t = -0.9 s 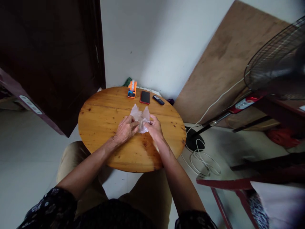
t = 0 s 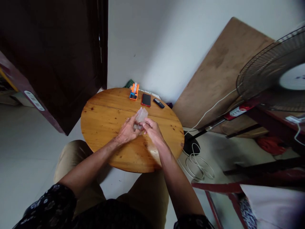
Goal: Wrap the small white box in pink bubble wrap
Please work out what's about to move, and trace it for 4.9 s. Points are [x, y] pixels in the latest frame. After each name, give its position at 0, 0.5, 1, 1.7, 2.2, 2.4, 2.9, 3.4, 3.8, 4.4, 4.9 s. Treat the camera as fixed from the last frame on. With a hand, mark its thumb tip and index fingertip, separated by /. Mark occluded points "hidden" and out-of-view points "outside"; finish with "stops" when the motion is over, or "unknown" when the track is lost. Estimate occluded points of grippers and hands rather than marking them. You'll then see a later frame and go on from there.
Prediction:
pink bubble wrap sheet: [140, 119] [141, 120] [139, 123] [139, 124] [138, 124] [138, 123] [139, 119] [136, 127] [136, 131] [136, 128] [134, 122]
left hand: [139, 129]/[139, 114] [137, 126]/[138, 118] [136, 131]/[137, 122] [138, 133]/[141, 118] [138, 133]/[144, 123] [139, 132]/[144, 127] [137, 131]/[141, 128] [135, 129]/[130, 117] [134, 134]/[136, 125] [137, 130]/[136, 127] [134, 118]/[133, 119]
right hand: [141, 124]/[141, 117] [145, 129]/[145, 119] [145, 133]/[145, 124] [144, 114]/[146, 111] [138, 115]/[140, 109] [138, 116]/[139, 111] [140, 110]/[141, 110] [139, 127]/[139, 127] [138, 136]/[136, 137] [139, 126]/[139, 126] [136, 126]/[138, 111]

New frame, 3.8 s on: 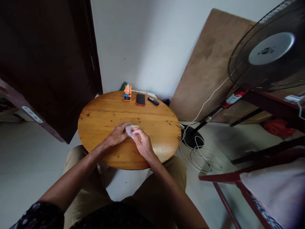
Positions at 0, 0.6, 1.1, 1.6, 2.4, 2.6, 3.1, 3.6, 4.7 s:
pink bubble wrap sheet: [132, 130] [131, 127] [129, 123] [129, 125] stops
left hand: [130, 134]/[131, 125] [132, 130]/[132, 127] [129, 119]/[128, 120] [128, 123]/[127, 113] [130, 123]/[127, 113] [130, 123]/[127, 112] [129, 122]/[127, 113] [129, 122]/[128, 115] [127, 120]/[126, 114]
right hand: [133, 135]/[132, 136] [134, 125]/[133, 125] [131, 126]/[132, 112] [131, 123]/[133, 113] [133, 118]/[134, 113] [129, 116]/[131, 111] [132, 115]/[133, 111] [132, 121]/[127, 118] [139, 113]/[137, 110]

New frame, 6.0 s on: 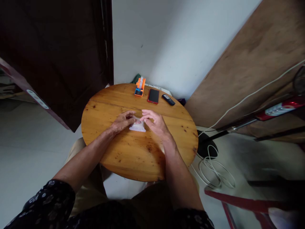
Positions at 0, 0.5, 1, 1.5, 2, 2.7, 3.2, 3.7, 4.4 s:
left hand: [137, 120]/[136, 114] [130, 114]/[129, 112] [135, 121]/[136, 114] [142, 124]/[142, 121] [139, 120]/[136, 116] [138, 124]/[141, 111] [138, 121]/[135, 115] [124, 117]/[125, 113] [131, 113]/[130, 115]
right hand: [145, 120]/[140, 114] [141, 127]/[140, 123] [143, 117]/[140, 119] [153, 109]/[150, 110] [144, 117]/[145, 111] [144, 115]/[144, 115] [154, 111]/[154, 114] [156, 118]/[155, 115] [147, 120]/[143, 126]

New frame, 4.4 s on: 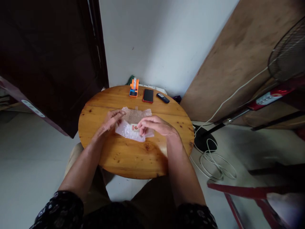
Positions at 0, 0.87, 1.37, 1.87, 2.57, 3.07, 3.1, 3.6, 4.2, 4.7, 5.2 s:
pink bubble wrap sheet: [133, 123] [135, 130] [135, 130] [135, 127] [136, 127] [134, 128] stops
small white box: [136, 128] [151, 121] [161, 123] [170, 125] [170, 125] [170, 125] [170, 125] [169, 123] [127, 122] [141, 122] [136, 127]
left hand: [126, 114]/[126, 116] [136, 148]/[134, 126] [136, 148]/[134, 129] unknown
right hand: [141, 119]/[139, 125] [149, 126]/[149, 116] [154, 127]/[154, 119] [140, 126]/[141, 119] [143, 121]/[142, 116] [148, 122]/[144, 117] [148, 122]/[144, 118] [167, 127]/[168, 123] [126, 125]/[127, 126] [138, 128]/[139, 122] [139, 132]/[136, 121]

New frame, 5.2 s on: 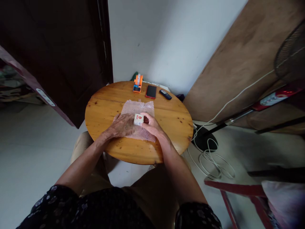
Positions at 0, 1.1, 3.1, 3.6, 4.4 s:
pink bubble wrap sheet: [135, 120] [136, 120] [140, 114] [140, 114] [141, 112]
right hand: [141, 125]/[139, 114] [142, 125]/[139, 113] [147, 118]/[147, 119] [147, 118]/[148, 121] [141, 120]/[139, 117]

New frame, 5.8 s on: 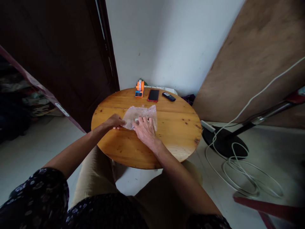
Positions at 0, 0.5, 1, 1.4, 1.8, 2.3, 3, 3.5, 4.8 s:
left hand: [127, 124]/[123, 125] [134, 119]/[132, 120] [137, 122]/[139, 124] [138, 123]/[140, 123] [139, 124]/[142, 124] [140, 124]/[143, 125] [141, 124]/[144, 117] [140, 120]/[138, 120] [141, 124]/[144, 121]
right hand: [135, 127]/[133, 124] [136, 129]/[134, 123] [143, 125]/[139, 118] [152, 118]/[150, 113] [150, 123]/[161, 118] [149, 122]/[153, 114] [144, 120]/[144, 115] [141, 126]/[138, 115] [141, 114]/[145, 113]

